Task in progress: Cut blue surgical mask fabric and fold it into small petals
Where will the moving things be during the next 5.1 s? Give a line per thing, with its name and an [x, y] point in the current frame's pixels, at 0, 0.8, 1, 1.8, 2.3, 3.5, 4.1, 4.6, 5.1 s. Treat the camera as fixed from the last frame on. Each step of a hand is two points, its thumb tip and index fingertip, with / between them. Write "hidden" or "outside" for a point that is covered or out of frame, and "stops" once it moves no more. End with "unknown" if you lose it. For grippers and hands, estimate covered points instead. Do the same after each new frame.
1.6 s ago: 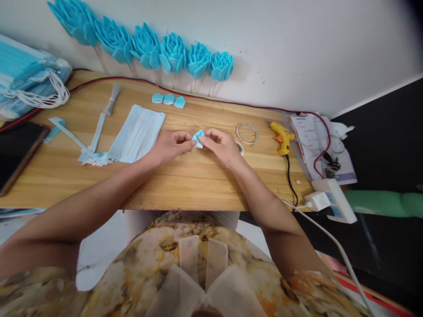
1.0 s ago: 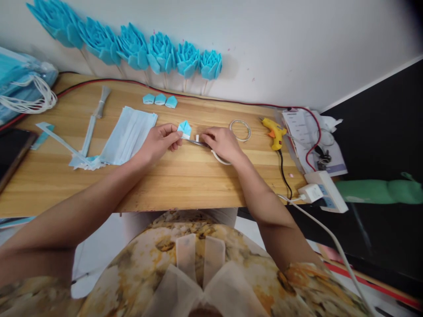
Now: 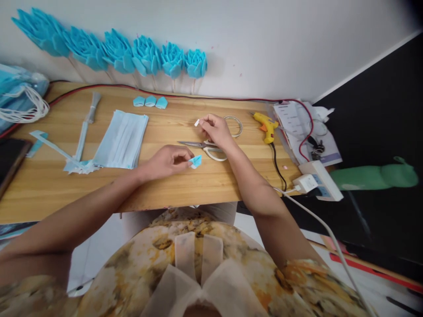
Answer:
folded blue fabric petal: [196, 161] [231, 170] [224, 181] [199, 118] [190, 119] [185, 121] [185, 119] [188, 121] [191, 123]
small white piece of tape: [197, 122] [200, 122] [201, 121] [204, 119] hidden hidden [194, 132] hidden hidden
left hand: [194, 164]/[191, 169] [219, 168]/[216, 171] [211, 179]/[207, 185] [197, 134]/[189, 138] [197, 138]/[188, 140] [193, 134]/[191, 142] [193, 132]/[190, 140] [195, 134]/[188, 142] [193, 137]/[189, 142]
right hand: [200, 120]/[198, 125] [204, 119]/[203, 120] [204, 121]/[202, 121] [210, 119]/[204, 122] [201, 128]/[195, 129] [197, 133]/[191, 134] [203, 124]/[194, 119] [192, 136]/[188, 121] [198, 126]/[191, 119]

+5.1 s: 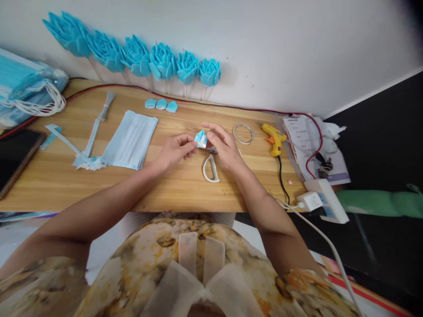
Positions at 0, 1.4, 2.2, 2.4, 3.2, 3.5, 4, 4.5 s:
folded blue fabric petal: [201, 138] [185, 115] [180, 110] stops
pale blue mask sheet: [130, 140] [130, 140] [130, 140] [130, 140] [130, 140] [130, 140] [123, 141] [162, 110]
left hand: [199, 144]/[194, 148] [205, 150]/[199, 159] [208, 156]/[202, 163] [208, 156]/[202, 163] [178, 153]/[171, 162] [120, 133]/[125, 147] [97, 168]/[128, 168] [166, 132]/[166, 118]
right hand: [205, 134]/[199, 126] [190, 112]/[190, 108] [181, 113]/[182, 108] [180, 114]/[182, 109] unknown

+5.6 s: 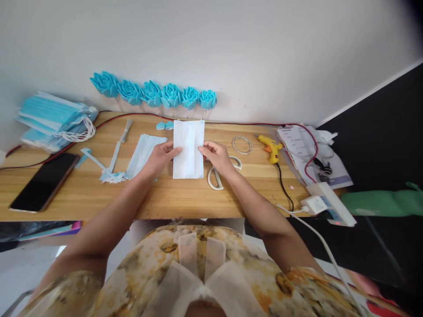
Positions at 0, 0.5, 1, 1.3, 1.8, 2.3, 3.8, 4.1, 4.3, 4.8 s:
pale blue mask sheet: [188, 150] [191, 165] [245, 164] [207, 160] [222, 169] [196, 164] [186, 166] [185, 157] [181, 151] [179, 152]
left hand: [185, 148]/[186, 145] [192, 159]/[191, 163] [181, 145]/[184, 154] [179, 143]/[183, 151] [179, 143]/[183, 152] [182, 145]/[194, 154] [188, 147]/[189, 160] unknown
right hand: [198, 148]/[199, 151] [198, 150]/[198, 151] [234, 133]/[227, 144] [211, 142]/[211, 143] [217, 145]/[215, 149] [204, 142]/[201, 144] [209, 137]/[205, 150] [214, 135]/[202, 148] [201, 146]/[203, 154] [200, 147]/[206, 154]

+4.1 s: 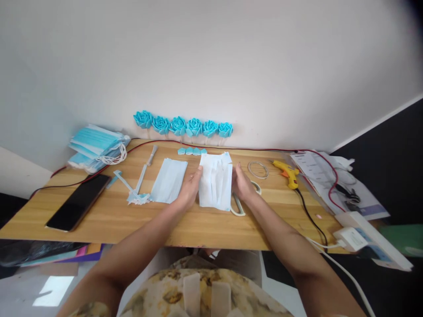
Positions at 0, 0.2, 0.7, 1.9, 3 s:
pale blue mask sheet: [215, 181] [213, 178] [211, 176] [212, 182] [226, 178]
right hand: [235, 161]/[222, 173] [223, 170]/[222, 177] [220, 171]/[225, 178] [228, 167]/[229, 179] [240, 158]/[238, 168]

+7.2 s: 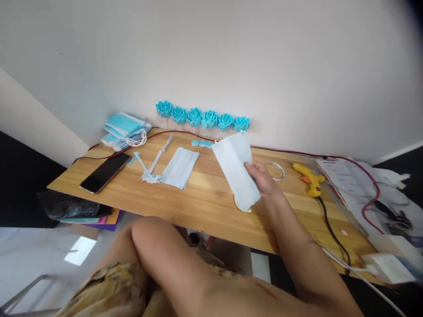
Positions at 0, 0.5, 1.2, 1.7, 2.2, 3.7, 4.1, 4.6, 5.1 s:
pale blue mask sheet: [237, 169] [260, 168] [225, 166] [223, 165] [229, 164] [219, 167] [218, 179] [219, 165] [216, 173]
right hand: [241, 164]/[235, 169] [253, 162]/[247, 168] [234, 161]/[234, 170] [230, 164]/[226, 167] [227, 171]/[226, 177] [227, 167]/[226, 172] [229, 171]/[224, 171] [229, 166]/[224, 163] [229, 169]/[224, 164]

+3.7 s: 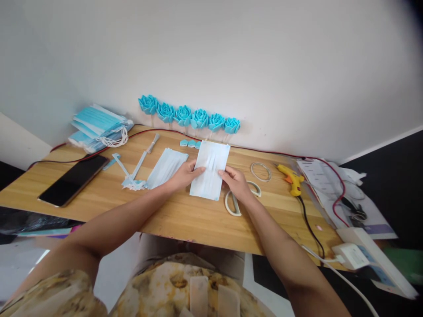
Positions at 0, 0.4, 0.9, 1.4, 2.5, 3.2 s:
pale blue mask sheet: [210, 170] [209, 183] [209, 168] [206, 177] [211, 177] [211, 166]
left hand: [208, 169]/[207, 167] [209, 173]/[208, 176] [206, 165]/[207, 162] [207, 169]/[208, 161] [202, 167]/[207, 168] [204, 166]/[205, 163]
right hand: [218, 171]/[216, 175] [219, 175]/[214, 175] [220, 170]/[214, 165] [219, 172]/[214, 167] [220, 170]/[217, 163] [219, 172]/[216, 169]

